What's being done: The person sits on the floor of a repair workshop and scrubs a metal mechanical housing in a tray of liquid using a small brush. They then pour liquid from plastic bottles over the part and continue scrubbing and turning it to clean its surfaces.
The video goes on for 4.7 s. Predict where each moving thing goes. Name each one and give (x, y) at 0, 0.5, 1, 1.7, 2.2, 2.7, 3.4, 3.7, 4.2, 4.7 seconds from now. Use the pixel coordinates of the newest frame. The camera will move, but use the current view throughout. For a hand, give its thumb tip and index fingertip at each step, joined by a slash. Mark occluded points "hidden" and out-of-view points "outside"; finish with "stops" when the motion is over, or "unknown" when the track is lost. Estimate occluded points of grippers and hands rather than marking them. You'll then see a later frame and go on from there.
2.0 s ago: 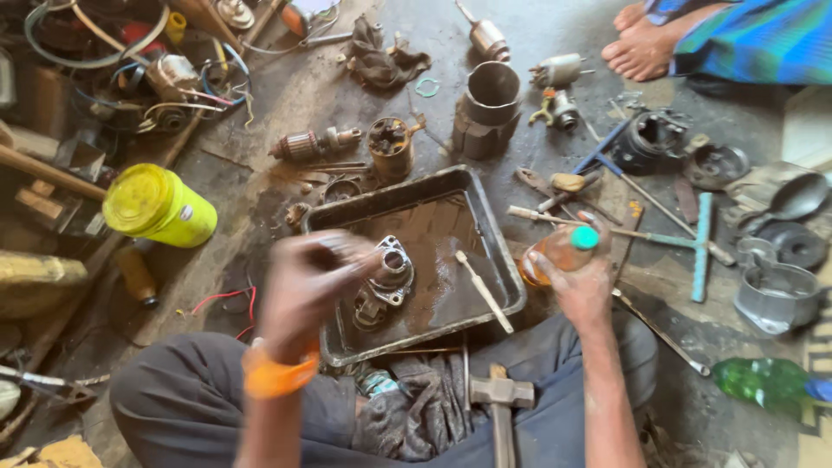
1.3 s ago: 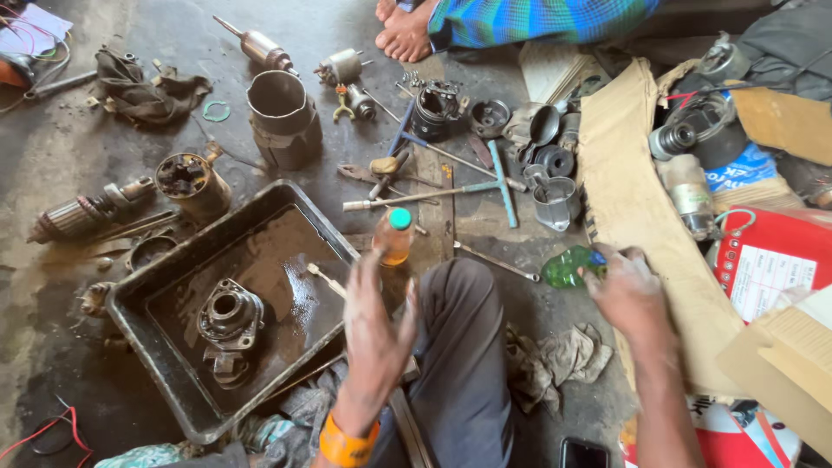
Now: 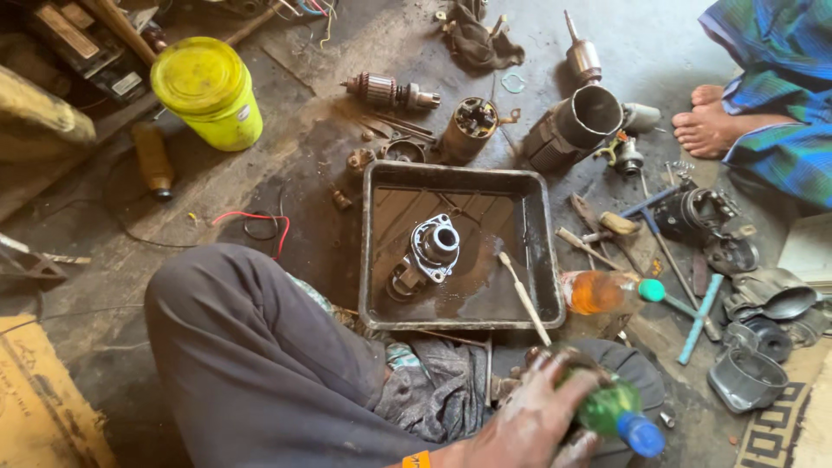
green plastic bottle with blue cap: (608, 407) (647, 393) (638, 339) (630, 212) (642, 186) (633, 194) (604, 225) (593, 269) (624, 232) (644, 228)
metal motor housing: (428, 255) (437, 244) (442, 240) (474, 244) (486, 244) (474, 240) (460, 232) (452, 228) (461, 223) (472, 227)
left hand: (592, 435)/(600, 374) (461, 270)/(450, 210) (426, 202)/(448, 207) (469, 210)/(477, 212) (460, 210)/(490, 216) (471, 212)/(478, 214) (470, 218)/(462, 209) (469, 217)/(444, 204) (485, 234)/(444, 195) (479, 255)/(465, 203)
right hand: (590, 405)/(567, 371) (659, 408)/(644, 375) (637, 319)/(626, 301) (596, 217)/(624, 206) (604, 193)/(625, 182) (591, 195)/(624, 178) (571, 222)/(593, 213) (562, 261)/(591, 244) (588, 226)/(637, 214) (609, 214)/(661, 194)

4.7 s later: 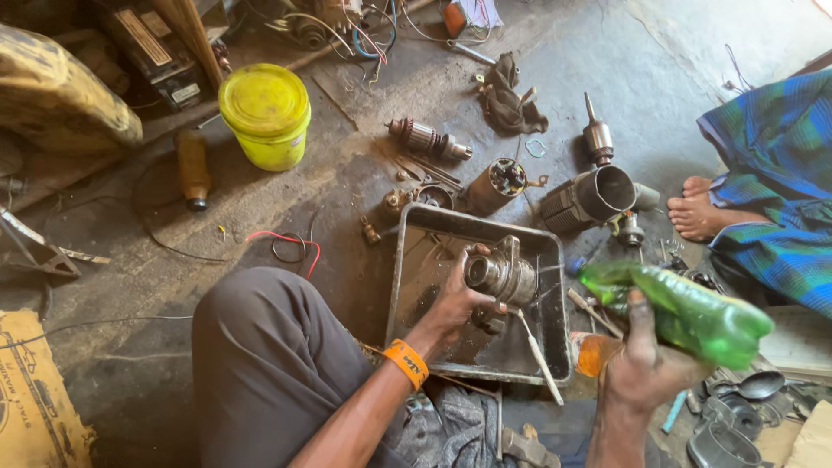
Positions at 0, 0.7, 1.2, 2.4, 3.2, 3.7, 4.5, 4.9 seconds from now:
green plastic bottle with blue cap: (676, 309) (674, 296) (671, 306) (673, 312) (643, 337) (647, 334) (626, 331) (624, 337)
metal motor housing: (501, 279) (489, 290) (498, 307) (480, 292) (485, 284) stops
left hand: (499, 306)/(489, 253) (474, 265)/(488, 264) (490, 270)/(501, 272) (456, 254)/(499, 271) (468, 255)/(470, 257) (457, 252)/(461, 261) (450, 254)/(469, 262) (454, 250)/(467, 257)
right hand: (640, 290)/(686, 279) (636, 285)/(660, 284) (643, 287)/(689, 285) (634, 300)/(664, 292) (612, 327)/(646, 320) (616, 317)/(649, 313) (600, 314)/(635, 304) (592, 324)/(635, 318)

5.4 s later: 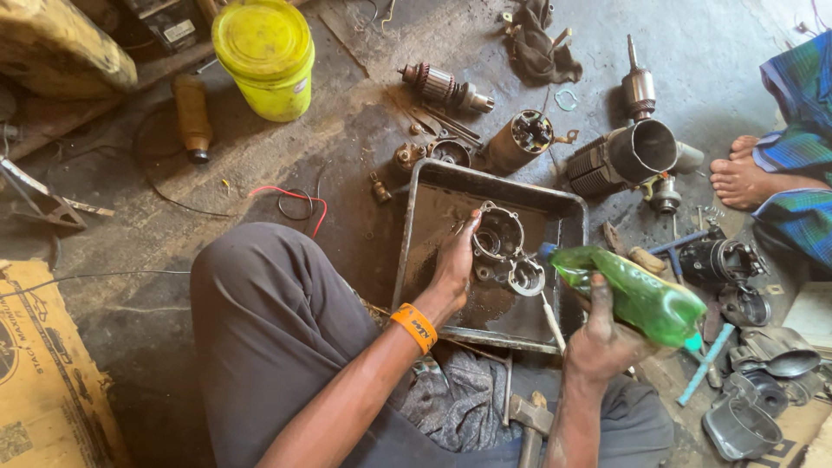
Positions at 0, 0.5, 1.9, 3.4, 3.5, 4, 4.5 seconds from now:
green plastic bottle with blue cap: (629, 294) (613, 297) (646, 314) (652, 332) (646, 339) (622, 335) (652, 329)
metal motor housing: (503, 248) (502, 246) (508, 245) (514, 271) stops
left hand: (475, 215)/(487, 223) (477, 213)/(485, 223) (479, 212)/(459, 218) (485, 231)/(506, 244) (487, 229)/(506, 236) (485, 234)/(499, 229) (490, 228)/(509, 235)
right hand: (602, 280)/(667, 287) (586, 285)/(637, 276) (615, 294)/(651, 293) (616, 317)/(669, 312) (613, 325)/(671, 316) (588, 321)/(624, 310) (619, 314)/(649, 306)

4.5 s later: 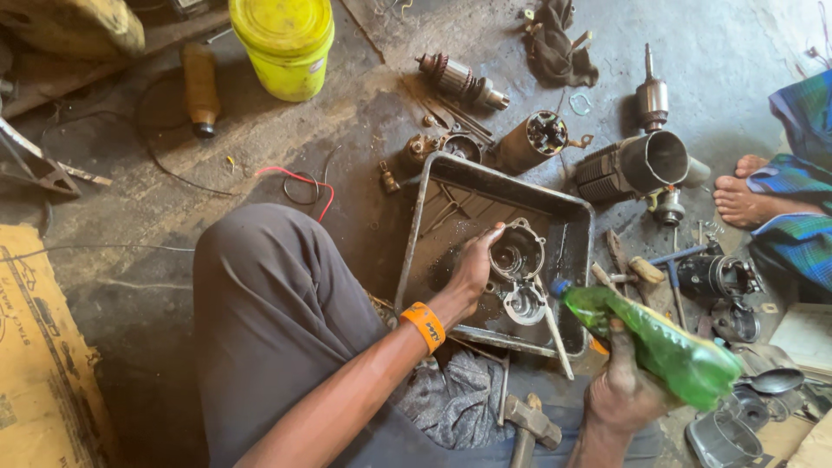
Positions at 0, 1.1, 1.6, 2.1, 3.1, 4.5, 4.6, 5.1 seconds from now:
green plastic bottle with blue cap: (654, 339) (610, 295) (628, 252) (637, 299) (644, 288) (639, 279) (648, 282) (662, 275)
metal motor housing: (517, 268) (526, 273) (531, 277) (512, 268) (495, 266) (513, 277) (515, 277) (524, 274)
left hand: (496, 227)/(514, 236) (497, 227)/(513, 251) (506, 233)/(515, 241) (494, 227)/(512, 237) (494, 235)/(504, 244) (506, 249)/(524, 246) (504, 251)/(524, 248) (520, 267)/(535, 251)
right hand: (622, 323)/(653, 316) (580, 282)/(628, 272) (599, 245)/(645, 238) (623, 292)/(637, 278) (618, 284)/(654, 269) (610, 272)/(643, 254) (616, 280)/(652, 264) (632, 269)/(669, 260)

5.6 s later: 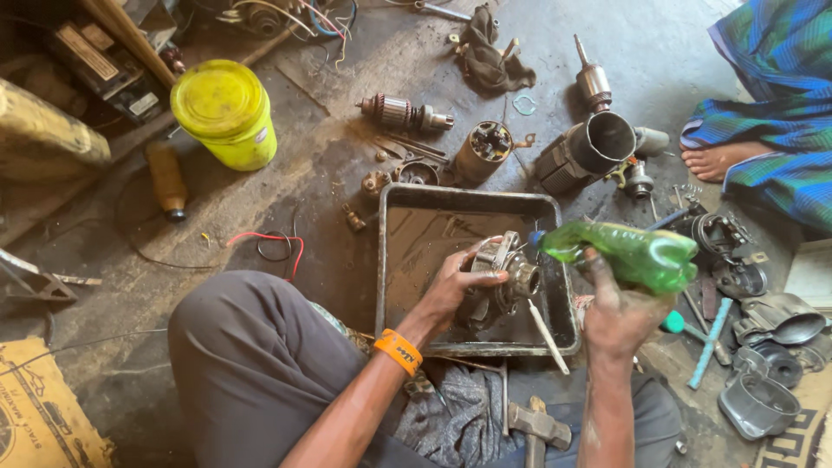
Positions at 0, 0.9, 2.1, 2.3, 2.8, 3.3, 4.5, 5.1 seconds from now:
green plastic bottle with blue cap: (620, 252) (615, 278) (576, 288) (572, 287) (571, 289) (573, 282) (611, 278) (595, 276)
metal motor housing: (501, 278) (478, 253) (469, 289) (467, 286) (459, 276) (454, 274) (468, 289) (474, 293)
left hand: (502, 280)/(506, 241) (483, 283)/(467, 210) (460, 263)/(473, 263) (455, 256)/(468, 261) (441, 243)/(453, 253) (430, 238)/(439, 247) (462, 258)/(468, 265) (468, 260)/(476, 270)
right hand: (590, 254)/(632, 237) (590, 270)/(623, 252) (552, 288)/(580, 266) (549, 290)/(578, 267) (553, 293)/(576, 270) (554, 284)/(576, 261) (587, 278)/(610, 260) (573, 275)/(597, 259)

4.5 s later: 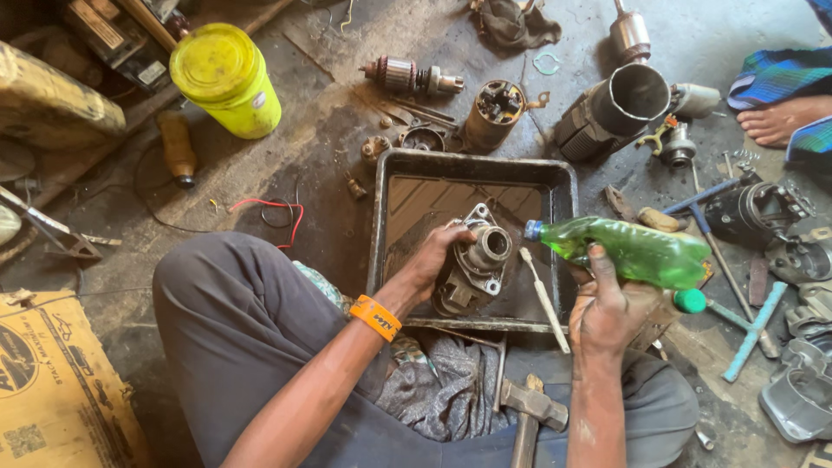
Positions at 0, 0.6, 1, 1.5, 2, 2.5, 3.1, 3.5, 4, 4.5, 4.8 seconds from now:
green plastic bottle with blue cap: (624, 251) (608, 249) (600, 255) (614, 253) (626, 255) (619, 255) (633, 250) (668, 274) (654, 277) (647, 254) (642, 253)
metal motor housing: (474, 263) (479, 266) (477, 264) (477, 267) (469, 259) (471, 263) (477, 261) (491, 263) (493, 252) (500, 246) (503, 246)
left hand: (467, 229)/(475, 237) (473, 232)/(483, 243) (473, 229)/(487, 239) (469, 225)/(489, 230) (459, 216)/(483, 220) (452, 218)/(472, 226) (462, 216)/(493, 227) (465, 224)/(487, 224) (467, 207)/(516, 233) (471, 208)/(519, 220) (473, 210)/(523, 223)
right hand: (595, 250)/(625, 232) (581, 248)/(612, 231) (573, 252)/(600, 233) (586, 249)/(614, 234) (595, 251)/(620, 235) (590, 256)/(620, 237) (612, 259)/(626, 235) (638, 277)/(668, 258) (616, 260)/(680, 253) (605, 241)/(658, 232) (605, 238)/(666, 237)

